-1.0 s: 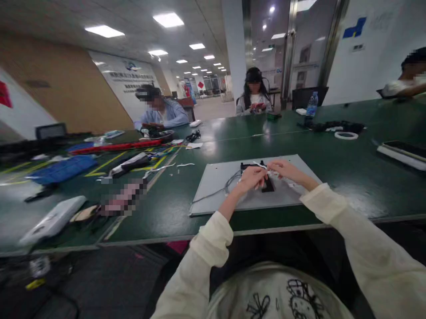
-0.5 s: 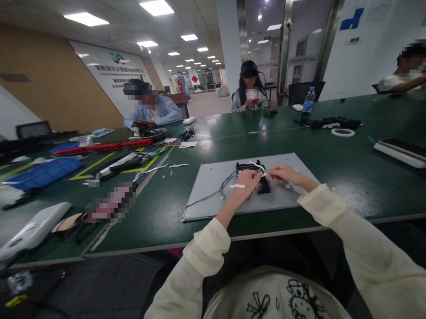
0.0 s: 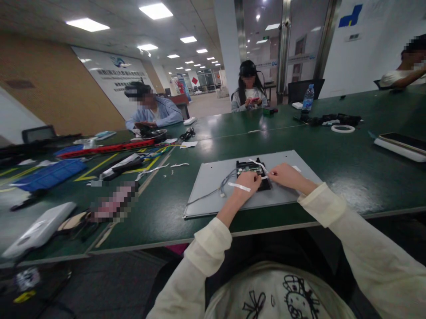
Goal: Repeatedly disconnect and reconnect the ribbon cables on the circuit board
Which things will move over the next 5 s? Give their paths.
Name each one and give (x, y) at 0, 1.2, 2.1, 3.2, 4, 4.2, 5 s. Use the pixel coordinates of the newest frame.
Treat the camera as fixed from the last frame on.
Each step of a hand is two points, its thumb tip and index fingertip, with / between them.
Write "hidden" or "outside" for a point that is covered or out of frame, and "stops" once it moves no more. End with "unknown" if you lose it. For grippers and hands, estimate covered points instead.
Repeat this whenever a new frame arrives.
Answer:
white tape strip: (240, 187) (242, 188) (243, 187) (253, 175) (228, 174) (228, 175) (221, 182)
left hand: (259, 176)/(256, 184) (258, 180)/(256, 184) (260, 182)/(255, 185) (253, 182)/(253, 182) (222, 191)/(219, 182) (220, 191)/(220, 182) (219, 190)/(223, 188)
right hand: (268, 174)/(277, 182) (273, 174)/(276, 182) (270, 179)/(278, 183) (245, 176)/(240, 177) (228, 171)/(227, 171) (227, 171)/(225, 170) (228, 186)/(225, 187)

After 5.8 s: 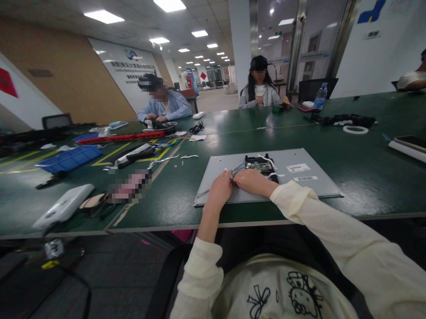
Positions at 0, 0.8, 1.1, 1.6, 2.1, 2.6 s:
gray flat display panel: (262, 177) (262, 177) (262, 177) (263, 177) (288, 168) (325, 165)
white tape strip: (230, 174) hidden hidden (290, 142) stops
left hand: (228, 182)/(232, 172) (232, 178)/(232, 171) (233, 178)/(232, 171) (233, 175)/(230, 164) (230, 173)/(225, 159) (223, 172)/(223, 165)
right hand: (237, 183)/(238, 184) (237, 205)/(235, 192) (242, 203)/(233, 188) (242, 203)/(233, 190) (249, 172)/(247, 165) (278, 153)/(281, 150)

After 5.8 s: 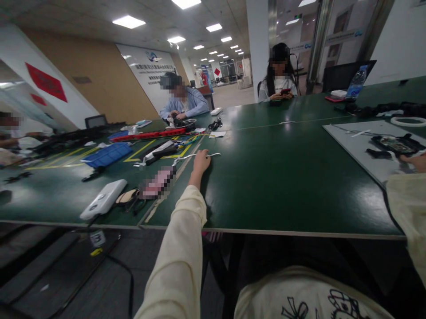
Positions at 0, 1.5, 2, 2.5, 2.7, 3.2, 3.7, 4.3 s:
circuit board in black bracket with wires: hidden hidden hidden (305, 168) (306, 165) (299, 168) (294, 169) (292, 169)
white tape strip: (388, 148) (388, 148) (354, 168) (324, 186) (323, 182) (318, 182) (309, 182) (309, 182)
white tape strip: (213, 154) (213, 155) (210, 155) (206, 156) (206, 156) (206, 155) (203, 156) (200, 158)

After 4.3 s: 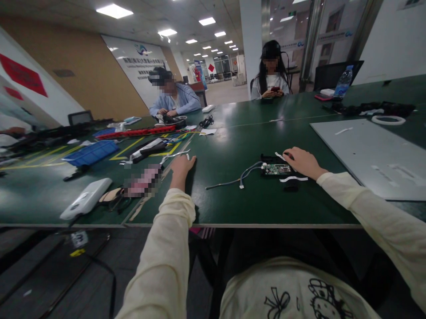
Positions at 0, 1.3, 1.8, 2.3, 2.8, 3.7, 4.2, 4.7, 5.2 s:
white tape strip: (188, 157) (185, 151) (181, 149) (188, 150) (195, 151) (212, 175) stops
white tape strip: (175, 154) hidden hidden hidden hidden (201, 167) (190, 168) stops
left hand: (196, 156)/(187, 160) (181, 154)/(179, 155) (177, 153)/(174, 150) unknown

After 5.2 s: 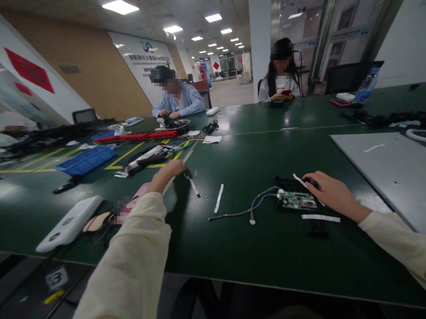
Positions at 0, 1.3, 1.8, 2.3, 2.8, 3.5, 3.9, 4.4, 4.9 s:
white tape strip: (194, 187) (200, 177) (221, 179) (222, 186) (221, 180) (248, 170) (271, 177) (263, 182) (206, 175)
left hand: (187, 166)/(185, 169) (198, 185)/(194, 190) (212, 190)/(212, 192) (215, 198)/(215, 200) (216, 196)/(214, 204) (277, 199)/(270, 192) (256, 184)/(256, 190) (264, 187)/(269, 191) (214, 168)/(226, 172)
right hand: (306, 184)/(303, 180) (310, 186)/(307, 182) (311, 186)/(308, 181) (311, 187)/(309, 181) (313, 185)/(309, 173) (258, 181)/(263, 184) (258, 184)/(259, 187) (251, 189)/(254, 198) (252, 201)/(243, 199)

